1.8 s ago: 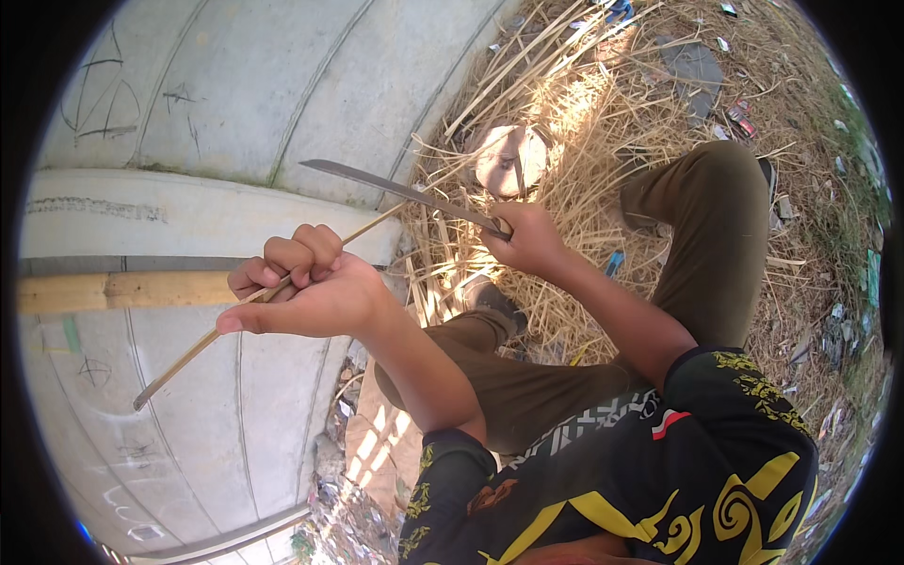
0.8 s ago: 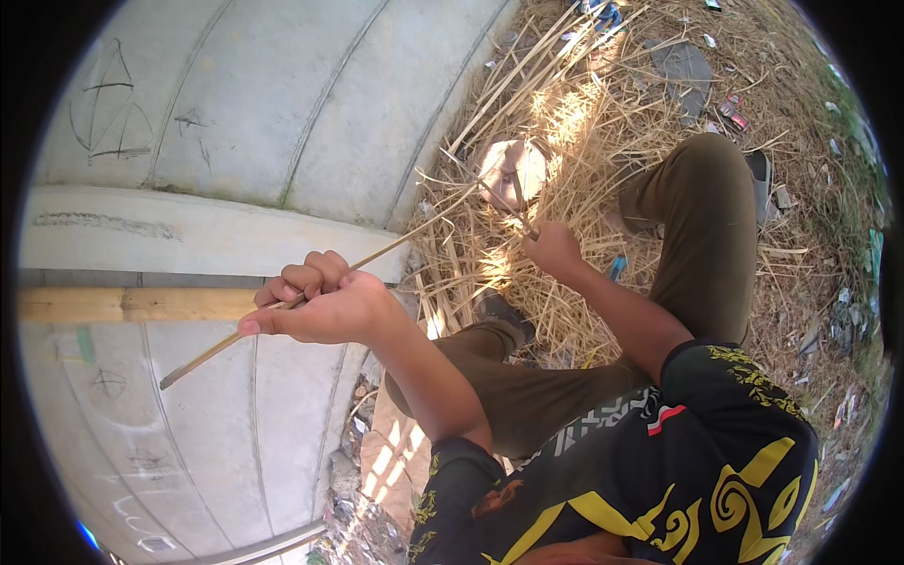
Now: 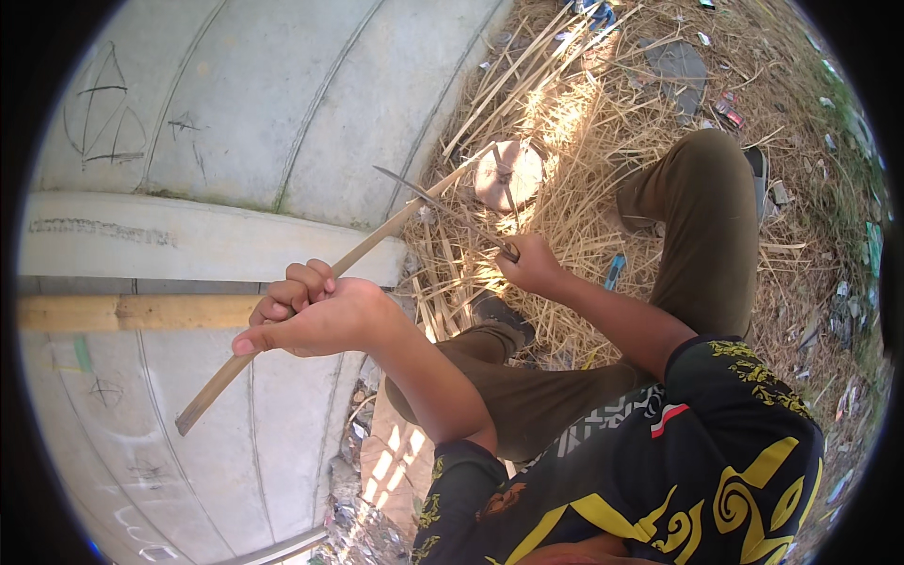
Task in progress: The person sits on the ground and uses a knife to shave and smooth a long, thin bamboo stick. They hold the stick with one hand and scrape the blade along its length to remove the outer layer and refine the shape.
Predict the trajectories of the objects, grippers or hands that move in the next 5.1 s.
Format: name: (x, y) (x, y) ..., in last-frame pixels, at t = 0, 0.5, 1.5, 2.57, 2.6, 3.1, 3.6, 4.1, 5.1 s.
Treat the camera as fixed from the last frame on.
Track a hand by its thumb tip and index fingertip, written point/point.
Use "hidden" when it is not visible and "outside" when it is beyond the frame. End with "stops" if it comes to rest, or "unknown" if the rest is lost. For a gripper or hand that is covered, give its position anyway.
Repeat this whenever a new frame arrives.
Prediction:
long thin bamboo strip: (362, 249) (364, 247) (364, 246) (347, 341) (350, 347) (366, 363) (365, 295) (354, 289) (337, 323)
machete with wooden handle: (452, 213) (488, 223) (491, 213) (425, 245) (432, 244) (452, 238) (548, 167) (488, 216) (391, 261)
left hand: (229, 358)/(286, 318) (217, 347)/(276, 304) (219, 353)/(278, 316) (226, 537)/(257, 486) (230, 548)/(259, 499) (239, 564)/(267, 526) (213, 512)/(256, 484) (251, 319)/(281, 339) (224, 435)/(283, 467)
right hand: (499, 256)/(511, 256) (510, 250)/(522, 255) (513, 238)/(527, 242) (495, 260)/(505, 256) (500, 257)/(510, 254) (513, 258)/(522, 253) (542, 211)/(546, 223) (494, 233)/(504, 239) (473, 271)/(483, 267)

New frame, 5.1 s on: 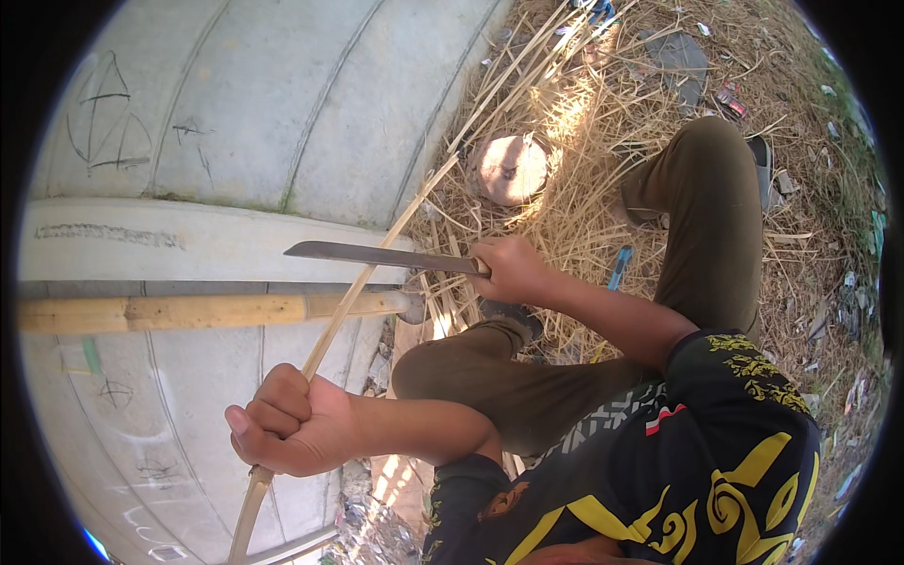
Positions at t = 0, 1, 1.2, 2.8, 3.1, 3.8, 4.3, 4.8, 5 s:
long thin bamboo strip: (339, 316) (348, 347) (352, 343) hidden hidden (384, 344) (357, 297) (362, 286) (360, 290)
machete with wooden handle: (395, 257) (463, 181) (416, 215) (548, 212) (507, 184) (567, 145) (475, 204) (462, 225) (437, 247)
left hand: (227, 428)/(286, 460) (251, 547)/(286, 544) (244, 533)/(286, 537) unknown
right hand: (477, 266)/(487, 261) (494, 228)/(505, 238) (480, 252)/(490, 247) (560, 230)/(570, 226) (534, 228)/(542, 236) (568, 190)/(573, 203) (511, 241)/(526, 245) (509, 259)/(516, 258) (503, 266)/(511, 261)

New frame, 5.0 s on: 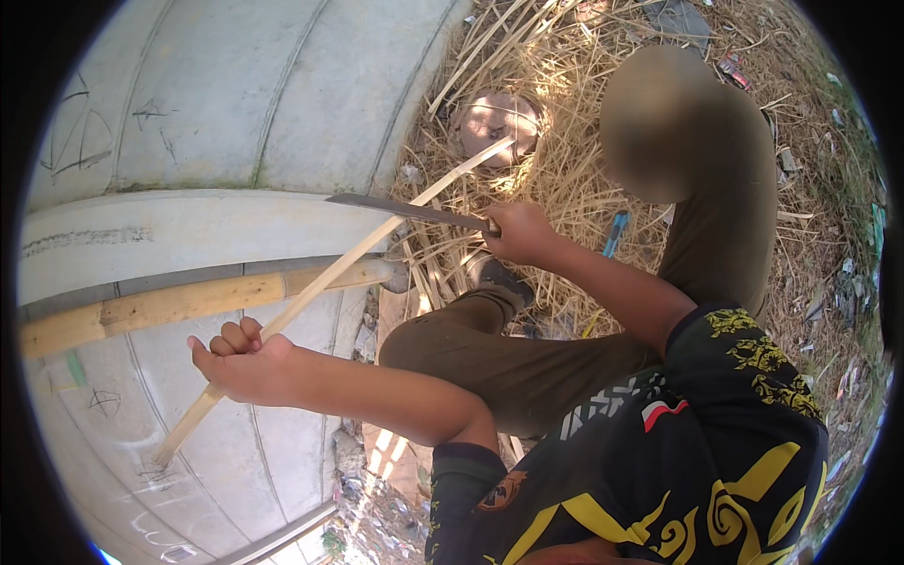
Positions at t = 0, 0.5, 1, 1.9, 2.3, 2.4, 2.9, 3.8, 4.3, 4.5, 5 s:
long thin bamboo strip: (336, 270) (338, 259) (337, 269) hidden hidden hidden hidden (369, 205) (415, 246) (462, 254) (462, 254)
machete with wooden handle: (421, 213) (442, 186) (478, 179) (542, 129) (544, 145) (544, 180) (550, 224) stops
blue utility knife: (614, 234) (614, 234) (614, 234) (614, 234) (614, 234) (614, 234) (620, 217) (379, 160) (399, 111) (448, 184) (442, 282)
left hand: (190, 338)/(222, 364) (158, 402)/(216, 368) (179, 480)/(218, 396) unknown
right hand: (493, 232)/(501, 227) (489, 228)/(500, 229) (493, 213)/(505, 223) (521, 168)/(531, 174) (532, 185)/(537, 189) (554, 230)/(559, 222) (609, 257)/(609, 242) (402, 77)/(408, 97) (381, 38)/(385, 71) (395, 76)/(406, 107) (460, 193)/(483, 187)

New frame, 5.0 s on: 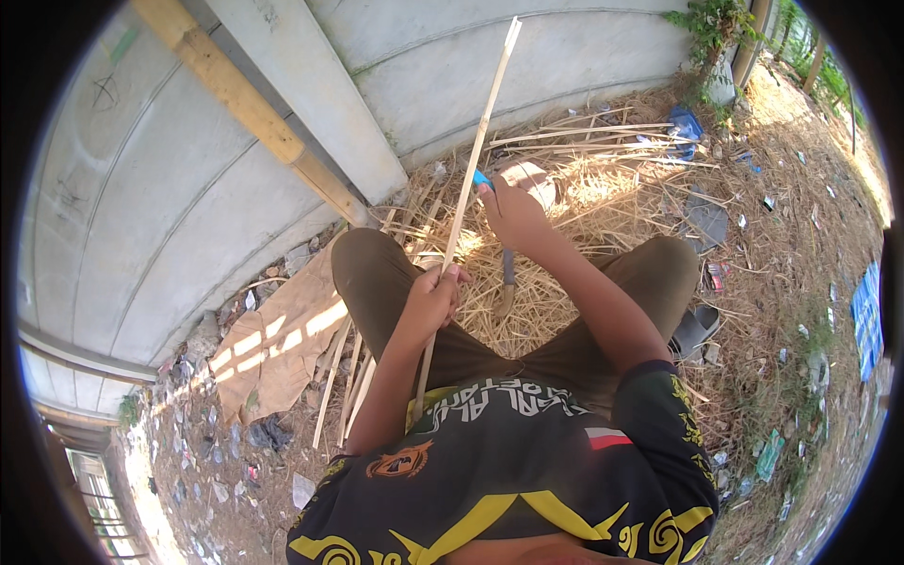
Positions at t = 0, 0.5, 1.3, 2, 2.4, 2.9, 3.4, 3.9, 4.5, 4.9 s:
long thin bamboo strip: (458, 219) (438, 233) (459, 246) (441, 237) (449, 243) (470, 252) (481, 236) (499, 206) (502, 243) (501, 210)
blue utility knife: (483, 181) (479, 205) (495, 192) (507, 160) (459, 225) (517, 172) (526, 162) (551, 138) (642, 115) (567, 141)
left hand: (455, 267)/(466, 281) (437, 270)/(445, 286) (451, 289)/(446, 303) (438, 253)/(450, 273) (449, 260)/(456, 277) (464, 280)/(466, 297) (466, 289)/(476, 303) (509, 212)/(519, 228) (502, 256)/(510, 274) (502, 208)/(500, 229)
right hand: (486, 187)/(498, 199) (471, 216)/(491, 224) (493, 195)/(514, 197) (520, 160)/(521, 197) (471, 227)/(492, 223) (523, 178)/(539, 186) (502, 169)/(508, 183) (521, 167)/(537, 153) (601, 110)/(603, 119) (570, 142)/(567, 162)

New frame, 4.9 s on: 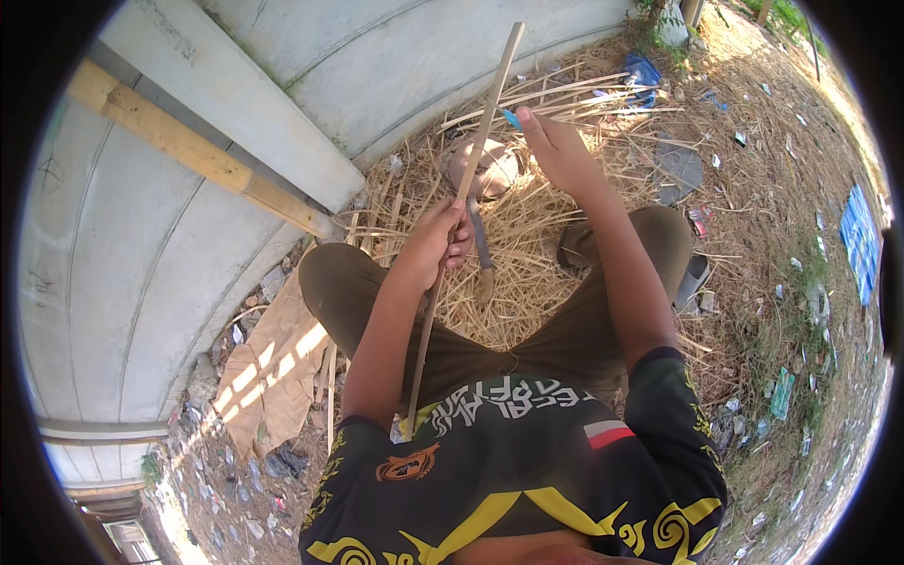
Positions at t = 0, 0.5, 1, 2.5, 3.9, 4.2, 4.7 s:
long thin bamboo strip: (459, 202) (453, 206) (468, 202) (473, 249) (445, 207) (457, 175) (499, 224)
blue utility knife: (513, 120) (481, 153) (533, 69) (577, 60) (471, 127) (482, 95) (575, 25)
left hand: (460, 200)/(463, 222) (452, 206)/(453, 233) (458, 225)/(458, 257) (447, 298)/(448, 323) (436, 239)/(447, 273) (446, 205)/(458, 240) (469, 298)/(470, 329)
right hand: (520, 116)/(523, 136) (483, 162)/(502, 153) (529, 78)/(550, 72) (567, 72)/(582, 85) (469, 139)/(488, 117) (466, 90)/(476, 94) (554, 30)/(555, 44)

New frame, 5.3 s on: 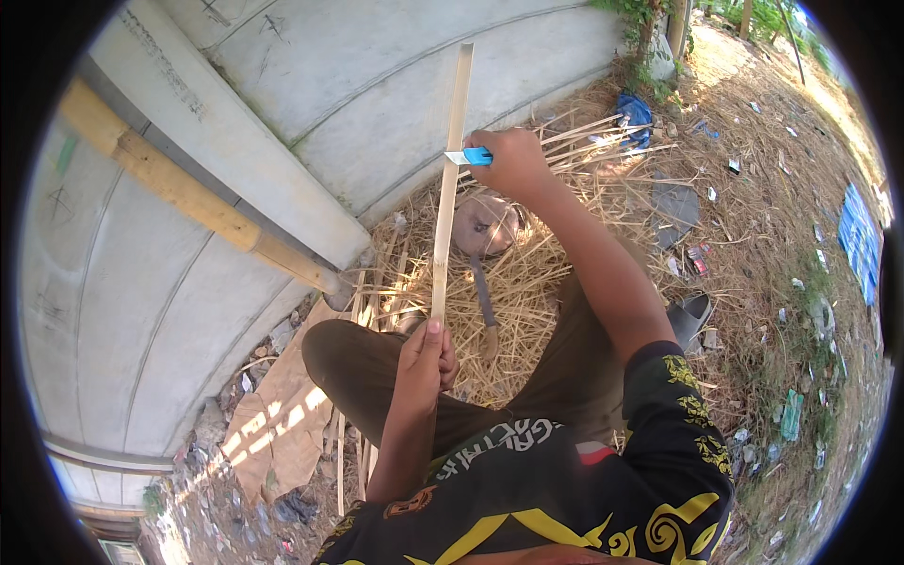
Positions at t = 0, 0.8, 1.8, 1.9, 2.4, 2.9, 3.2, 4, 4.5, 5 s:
long thin bamboo strip: (441, 268) (434, 294) (399, 256) (405, 247) (449, 259) (458, 312) (463, 301) (430, 279) (496, 329) (415, 257)
blue utility knife: (476, 155) (558, 94) (561, 95) (495, 136) (486, 124) (601, 94) (517, 135) (466, 178) (621, 87) (439, 204)
left hand: (428, 320)/(440, 346) (429, 347)/(440, 374) (401, 305)/(413, 337) (403, 299)/(417, 329) (440, 321)/(452, 355) (444, 375)/(449, 402) (452, 360)/(458, 389) (421, 340)/(434, 366) (461, 390)/(464, 418) (413, 302)/(433, 338)
right hand: (473, 159)/(472, 149) (539, 106)/(544, 112) (538, 99)/(542, 112) (482, 128)/(491, 135) (477, 128)/(486, 124) (571, 98)/(576, 118) (499, 132)/(507, 138) (465, 178)/(469, 170) (597, 100)/(599, 115) (431, 205)/(436, 198)

